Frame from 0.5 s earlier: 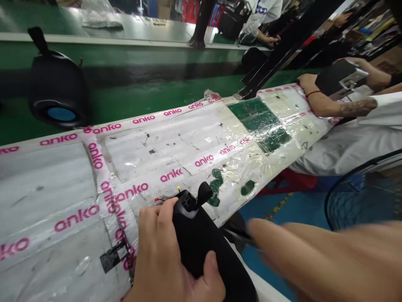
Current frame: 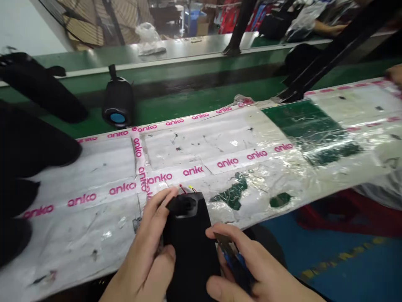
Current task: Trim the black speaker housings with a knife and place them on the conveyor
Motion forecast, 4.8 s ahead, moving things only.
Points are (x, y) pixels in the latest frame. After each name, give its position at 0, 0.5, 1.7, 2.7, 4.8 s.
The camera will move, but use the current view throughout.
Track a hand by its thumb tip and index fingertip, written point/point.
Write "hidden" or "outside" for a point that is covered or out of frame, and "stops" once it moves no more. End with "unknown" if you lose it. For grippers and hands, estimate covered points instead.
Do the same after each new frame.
black speaker housing: (190, 247) (200, 249) (204, 233) (207, 238) (172, 265)
blue utility knife: (236, 263) (240, 234) (237, 223) (235, 221) (258, 235)
left hand: (174, 235)/(176, 193) (214, 249)/(197, 196) (211, 242)/(213, 198) (210, 237)/(208, 195) (164, 238)/(144, 197)
right hand: (220, 274)/(205, 231) (232, 259)/(212, 227) (238, 231)/(219, 218) (250, 237)/(219, 217) (240, 234)/(225, 217)

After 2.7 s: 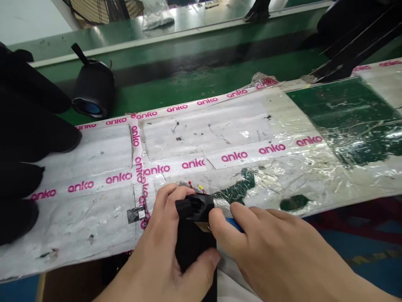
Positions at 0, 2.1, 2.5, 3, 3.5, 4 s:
black speaker housing: (196, 242) (152, 269) (187, 264) (207, 253) (205, 246) (206, 242)
blue utility knife: (232, 224) (259, 243) (237, 251) (257, 241) (255, 237) (254, 229)
left hand: (201, 239)/(201, 195) (150, 236)/(125, 194) (203, 260)/(171, 190) (222, 249)/(206, 207) (217, 246)/(206, 205) (215, 251)/(208, 204)
right hand: (248, 242)/(214, 219) (237, 238)/(222, 218) (240, 251)/(220, 229) (252, 241)/(226, 225) (254, 239)/(224, 223) (265, 242)/(229, 222)

